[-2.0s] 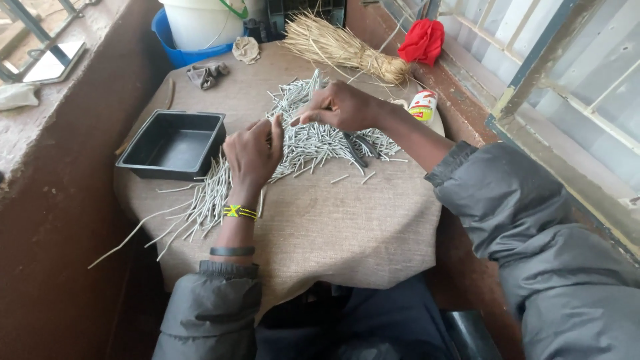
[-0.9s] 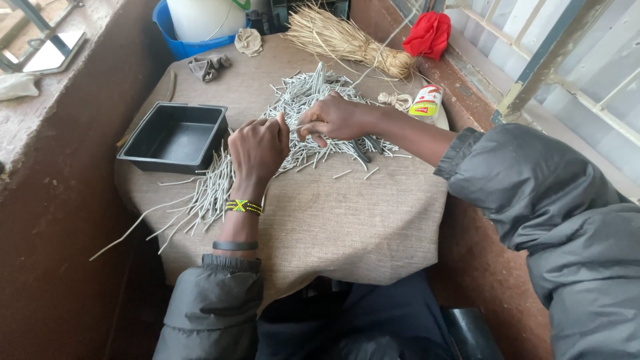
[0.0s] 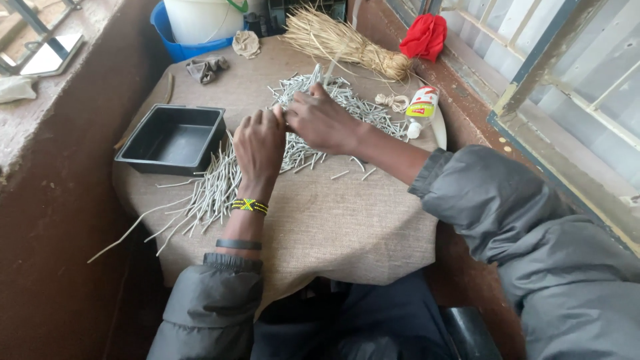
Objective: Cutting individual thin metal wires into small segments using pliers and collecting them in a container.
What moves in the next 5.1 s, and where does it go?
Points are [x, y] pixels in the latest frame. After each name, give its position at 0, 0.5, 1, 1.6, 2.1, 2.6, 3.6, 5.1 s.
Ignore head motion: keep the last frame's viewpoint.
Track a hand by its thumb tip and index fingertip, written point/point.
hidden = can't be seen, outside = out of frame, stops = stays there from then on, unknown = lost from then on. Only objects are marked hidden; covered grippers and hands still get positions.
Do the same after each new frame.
long thin gray metal wire: [331, 68] [336, 62] [329, 57] [316, 54] [333, 63] [325, 51] [360, 59] [355, 45]
left hand: [280, 108]/[276, 127] [209, 108]/[233, 130] [222, 103]/[255, 131] [271, 116]/[265, 143] [265, 112]/[264, 141] [249, 111]/[255, 143] [278, 128]/[274, 153] [283, 122]/[275, 155]
right hand: [287, 123]/[293, 125] [266, 140]/[278, 131] [266, 139]/[279, 140] [291, 129]/[299, 130] [281, 132]/[293, 132] [281, 129]/[294, 123] [305, 139]/[313, 138] [300, 100]/[300, 102]

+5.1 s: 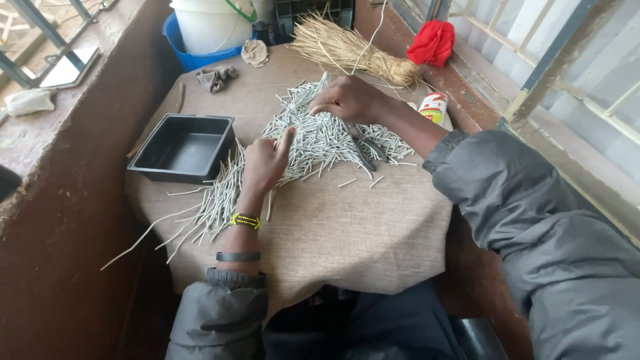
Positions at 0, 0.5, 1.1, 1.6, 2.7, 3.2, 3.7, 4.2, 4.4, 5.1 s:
long thin gray metal wire: [362, 54] [365, 63] [337, 55] [346, 40] [338, 53] [354, 50] [325, 48] [336, 61] [329, 58] [326, 67]
left hand: [290, 130]/[283, 163] [300, 128]/[293, 148] [242, 112]/[270, 127] [284, 129]/[275, 163] [240, 121]/[266, 151] [295, 130]/[296, 144] [275, 123]/[276, 137] [291, 124]/[281, 140] [289, 120]/[292, 144] [220, 127]/[254, 154]
right hand: [308, 109]/[308, 111] [297, 132]/[299, 129] [290, 122]/[290, 118] [303, 127]/[303, 119] [280, 119]/[276, 114] [300, 131]/[299, 125] [281, 133]/[280, 129] [294, 131]/[288, 139] [296, 134]/[290, 145] [281, 145]/[275, 143]

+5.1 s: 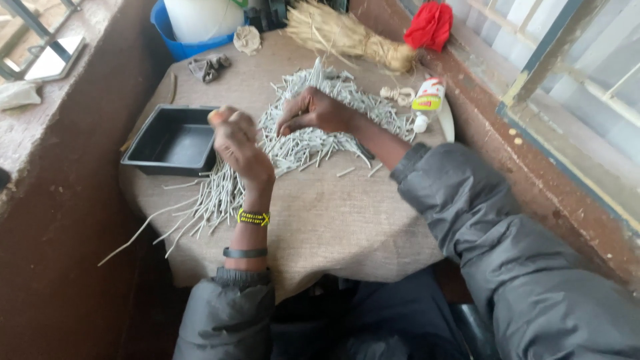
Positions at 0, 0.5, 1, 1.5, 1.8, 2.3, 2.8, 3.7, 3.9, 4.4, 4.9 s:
long thin gray metal wire: [324, 55] [324, 39] [319, 39] [332, 39] [343, 30] [319, 10] [322, 50] [317, 45] [319, 48] [315, 57] [333, 49]
left hand: [216, 119]/[252, 146] [279, 122]/[278, 145] [286, 128]/[283, 159] [272, 122]/[276, 155] [252, 115]/[269, 149] [260, 119]/[267, 156] [276, 126]/[277, 149] [231, 121]/[252, 141] [245, 118]/[265, 143] [261, 115]/[242, 145] [256, 113]/[250, 157]
right hand: [279, 136]/[273, 135] [301, 123]/[300, 128] [301, 143]/[301, 133] [292, 134]/[294, 127] [288, 121]/[289, 116] [281, 120]/[281, 104] [280, 128]/[289, 126] [259, 147]/[255, 140] [263, 149]/[274, 151] [263, 174]/[276, 167] [265, 167]/[270, 157]

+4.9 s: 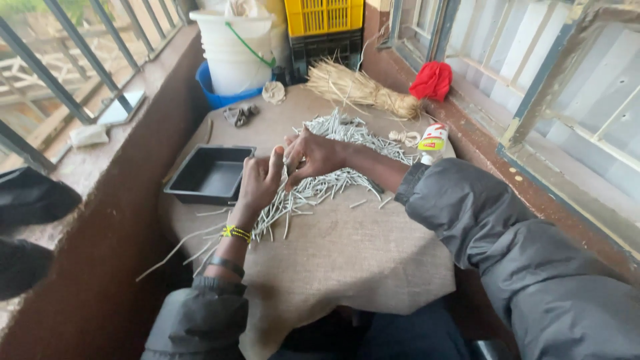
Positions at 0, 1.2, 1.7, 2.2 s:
long thin gray metal wire: [345, 98] [332, 88] [323, 94] [334, 95]
left hand: [280, 148]/[272, 185] [268, 181]/[266, 198] [288, 200]/[285, 209] [292, 190]/[287, 199]
right hand: [286, 193]/[291, 185] [281, 198]/[283, 191] [299, 198]/[300, 194] [294, 182]/[290, 184]

